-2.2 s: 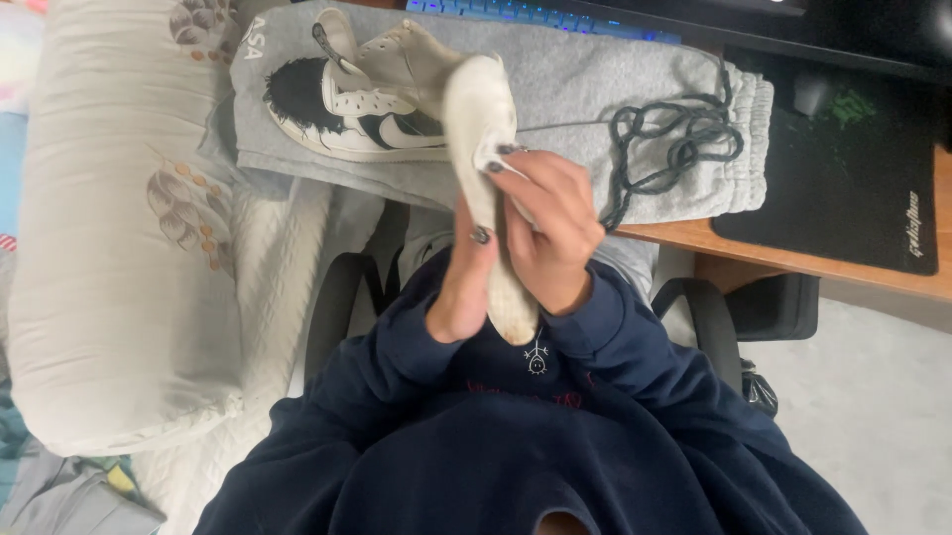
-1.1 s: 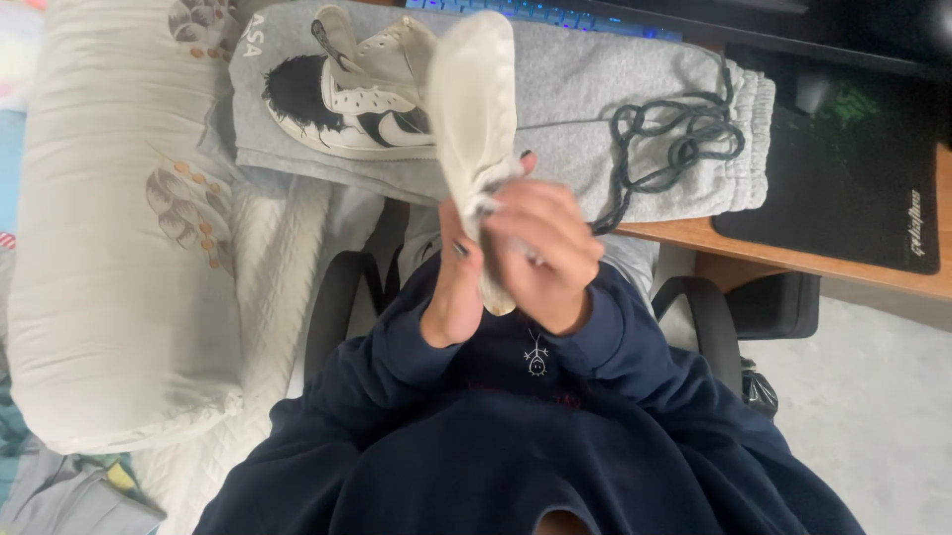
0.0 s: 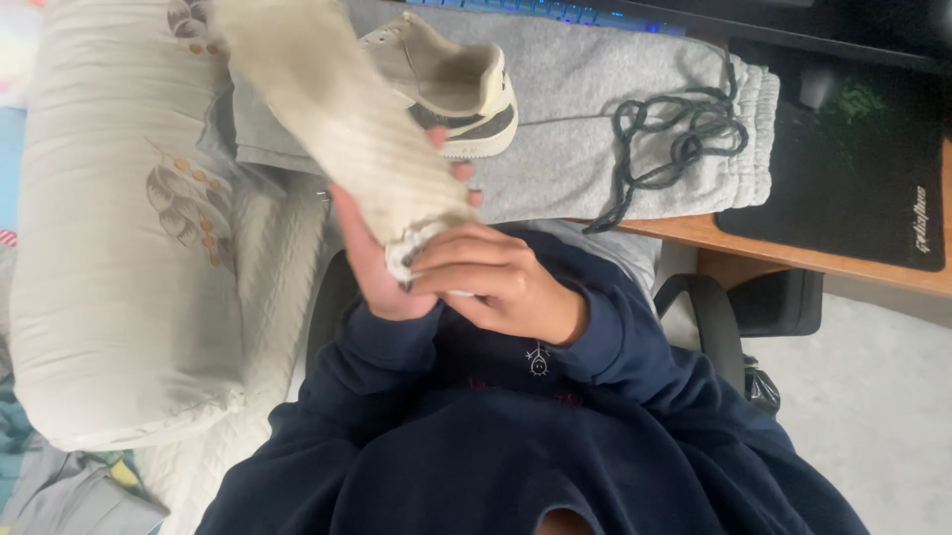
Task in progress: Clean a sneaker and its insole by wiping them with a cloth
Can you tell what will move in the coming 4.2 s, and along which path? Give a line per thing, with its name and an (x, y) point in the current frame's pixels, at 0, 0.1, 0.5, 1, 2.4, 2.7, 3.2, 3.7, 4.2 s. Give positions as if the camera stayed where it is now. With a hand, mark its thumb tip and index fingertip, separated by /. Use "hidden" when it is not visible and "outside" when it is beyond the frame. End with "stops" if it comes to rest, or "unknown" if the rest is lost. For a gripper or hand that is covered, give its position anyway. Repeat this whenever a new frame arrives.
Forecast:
white shoe insole: (350, 126) (328, 129) (374, 144) (290, 144) (357, 166) (330, 147) (373, 144) (365, 166) (464, 177)
white cleaning cloth: (411, 253) (412, 274) (435, 213) (463, 246) (459, 210) (444, 238) (457, 213) (423, 257) (465, 221)
left hand: (335, 181)/(435, 136) (308, 185)/(414, 128) (342, 183)/(427, 129) (278, 186)/(337, 131) (336, 183)/(405, 125) (323, 183)/(379, 116) (396, 197)/(459, 148) (339, 200)/(436, 155) (438, 207)/(495, 191)
right hand: (432, 287)/(412, 283) (443, 301)/(418, 299) (456, 247)/(441, 244) (477, 276)/(461, 277) (477, 244)/(476, 242) (450, 300)/(429, 286) (481, 233)/(475, 233) (449, 296)/(425, 291) (477, 230)/(472, 238)

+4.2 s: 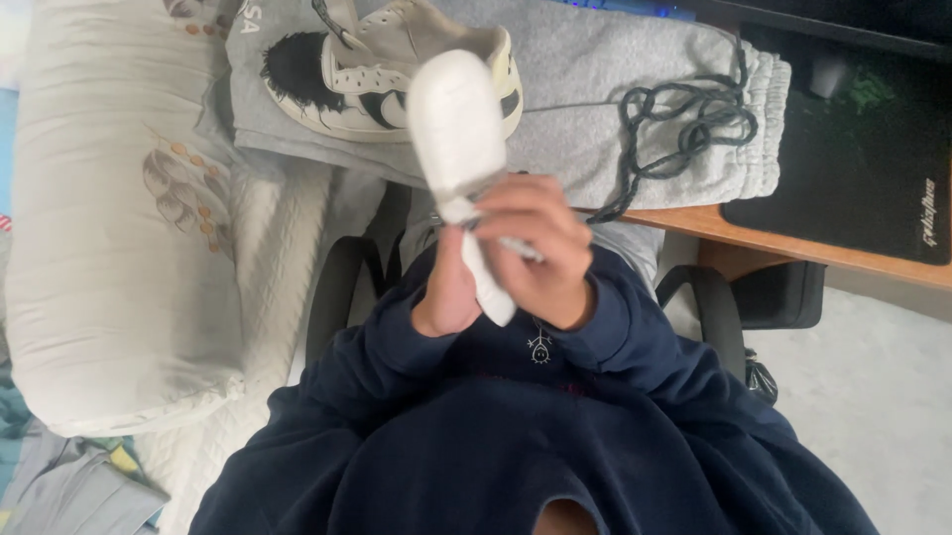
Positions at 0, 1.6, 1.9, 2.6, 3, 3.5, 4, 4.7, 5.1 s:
white shoe insole: (466, 166) (538, 211) (434, 161) (501, 171) (553, 203) (560, 231) (537, 207) (481, 217) (352, 203)
white cleaning cloth: (467, 211) (590, 183) (442, 229) (485, 224) (604, 201) (668, 205) (595, 162) (499, 254) (448, 249)
left hand: (440, 197)/(497, 181) (527, 226)/(552, 169) (416, 207)/(461, 168) (488, 182)/(493, 212) (570, 265)/(566, 187) (572, 276)/(600, 218) (510, 261)/(539, 192) (473, 218)/(493, 212) (261, 212)/(358, 161)
right hand: (479, 221)/(474, 229) (579, 171)/(571, 204) (457, 252)/(444, 269) (542, 224)/(543, 250) (585, 190)/(606, 220) (651, 208)/(695, 203) (578, 176)/(606, 199) (530, 293)/(516, 297) (474, 315)/(452, 313)

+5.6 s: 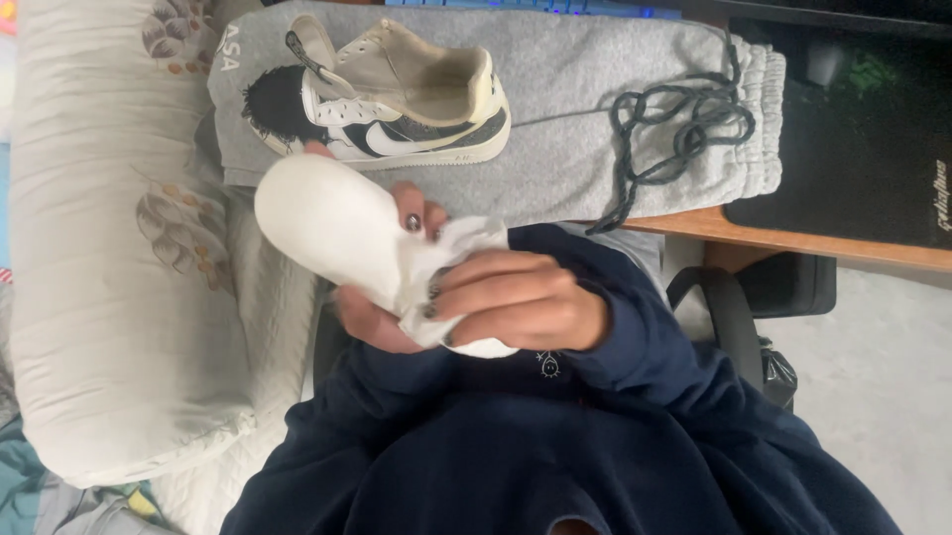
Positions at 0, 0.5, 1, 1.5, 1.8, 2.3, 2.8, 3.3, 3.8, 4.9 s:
white shoe insole: (369, 250) (437, 230) (333, 214) (353, 224) (309, 235) (458, 256) (458, 219) (398, 209) (223, 249) (385, 222)
white cleaning cloth: (439, 275) (491, 262) (441, 250) (439, 264) (463, 206) (465, 325) (462, 212) (426, 245) (442, 308) (771, 92)
left hand: (275, 286)/(301, 161) (424, 256)/(447, 182) (277, 201)/(328, 159) (309, 240)/(386, 197) (234, 256)/(229, 169) (433, 229)/(421, 216) (422, 215)/(430, 176) (340, 206)/(436, 144) (130, 282)/(148, 170) (390, 277)/(294, 198)
right hand: (503, 342)/(460, 338) (516, 298)/(502, 301) (465, 291)/(455, 302) (446, 333)/(435, 327) (496, 235)/(479, 247) (522, 342)/(513, 341) (468, 253)/(456, 267) (445, 274)/(437, 295) (452, 321)/(452, 342) (785, 116)/(810, 91)

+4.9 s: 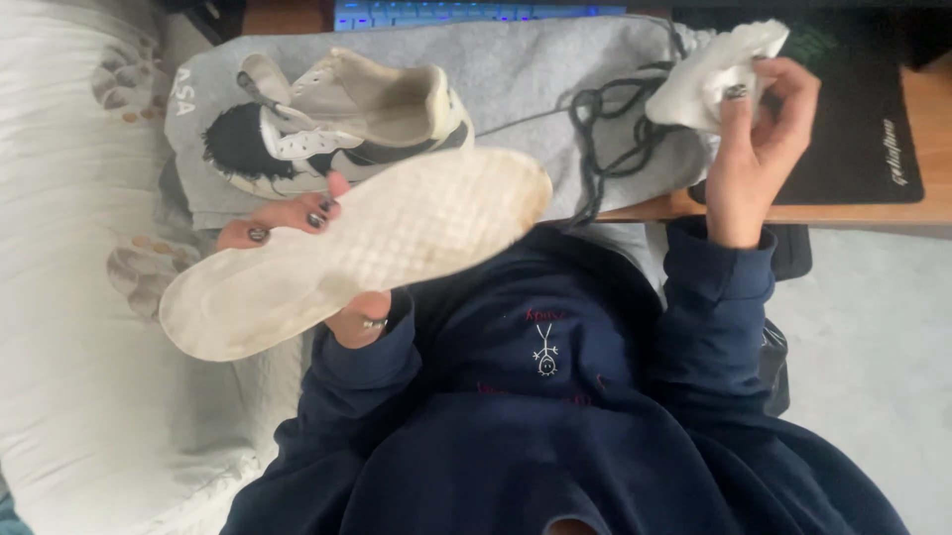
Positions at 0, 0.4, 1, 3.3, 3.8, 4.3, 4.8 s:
white shoe insole: (361, 250) (370, 248) (437, 242) (892, 147) stops
white cleaning cloth: (717, 77) (803, 98) (764, 118) (764, 118) (790, 107) (705, 146) (582, 125)
black and white sneaker: (342, 126) (342, 126) (342, 126) (335, 130) (331, 135) (497, 115) (529, 134)
left hand: (371, 306)/(264, 241) (377, 315)/(282, 256) (511, 284)/(385, 283) (321, 113)/(290, 81) (251, 62)/(265, 76) (394, 54)/(402, 53) (481, 106)/(476, 107)
right hand: (734, 98)/(754, 72) (845, 101)/(868, 82) (857, 119)/(817, 110) (776, 129)/(813, 90) (789, 121)/(794, 92) (759, 185)/(708, 126) (595, 140)/(591, 97)

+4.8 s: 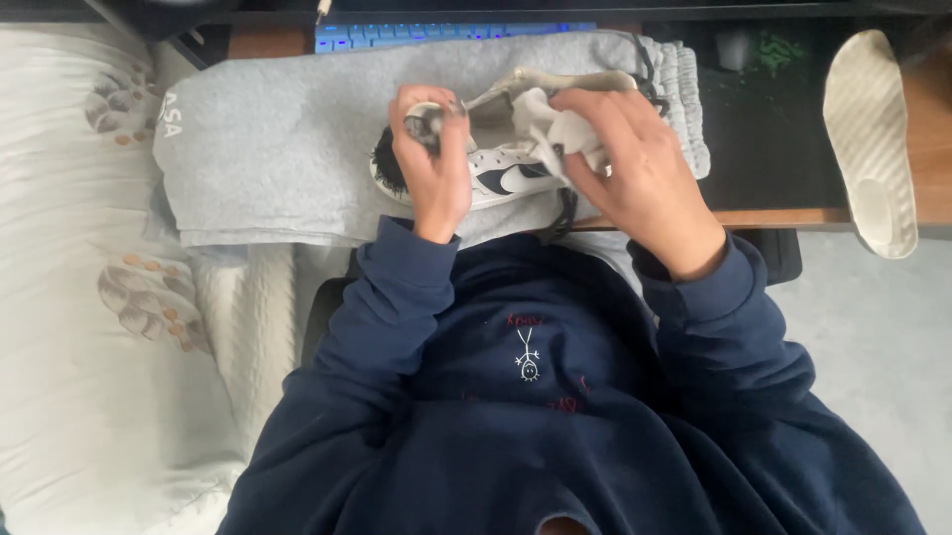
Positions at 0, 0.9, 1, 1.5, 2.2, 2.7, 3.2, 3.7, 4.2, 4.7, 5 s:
white cleaning cloth: (556, 131) (576, 129) (569, 143) (539, 212) (533, 191) (534, 201) (525, 189) (507, 182) (554, 192) (531, 94) (545, 138)
left hand: (459, 115)/(454, 116) (466, 157)/(472, 107) (471, 153)/(456, 94) (534, 236)/(539, 164) (533, 211)/(513, 168) (532, 200)/(519, 156) (522, 197)/(500, 163) (525, 188)/(518, 152) (542, 223)/(548, 160) (503, 173)/(467, 75) (512, 188)/(495, 133)
right hand: (571, 145)/(563, 104) (611, 104)/(589, 86) (597, 120)/(587, 94) (541, 199)/(565, 202) (553, 205)/(550, 170) (555, 194)/(556, 194) (553, 194)/(576, 186) (554, 199)/(542, 192) (565, 188)/(584, 144) (568, 110)/(563, 92) (574, 134)/(574, 144)

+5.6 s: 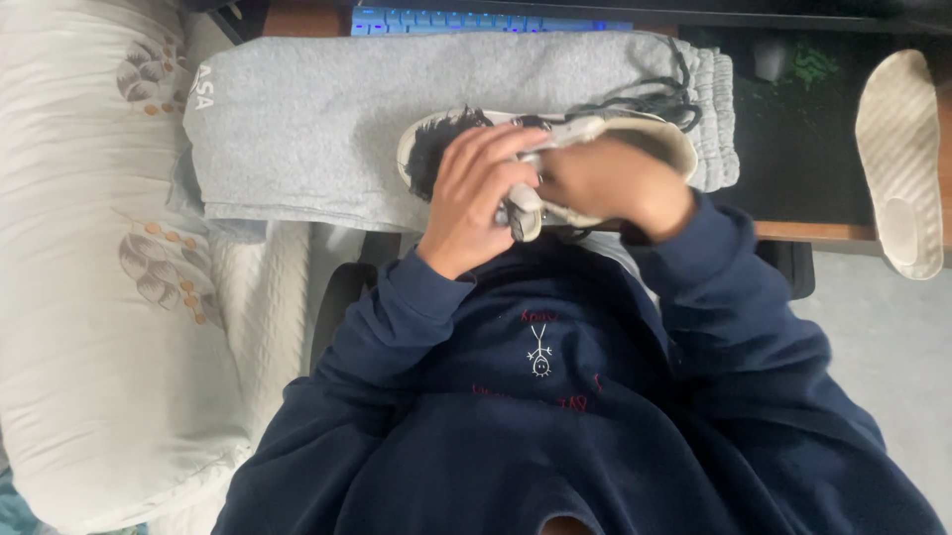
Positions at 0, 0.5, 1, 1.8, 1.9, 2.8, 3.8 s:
white cleaning cloth: (564, 160) (553, 179) (544, 188) hidden hidden hidden hidden
left hand: (536, 193)/(536, 180) (532, 184)/(536, 176) (537, 189)/(531, 174) (547, 190)/(522, 166) (546, 188)/(522, 166) (542, 186)/(526, 166) (521, 182)/(529, 180)
right hand: (535, 190)/(556, 185) (563, 196)/(562, 170) (558, 197)/(546, 199) (527, 178)/(520, 181) (515, 174)/(503, 175) (526, 178)/(507, 175) (618, 180)/(619, 180)

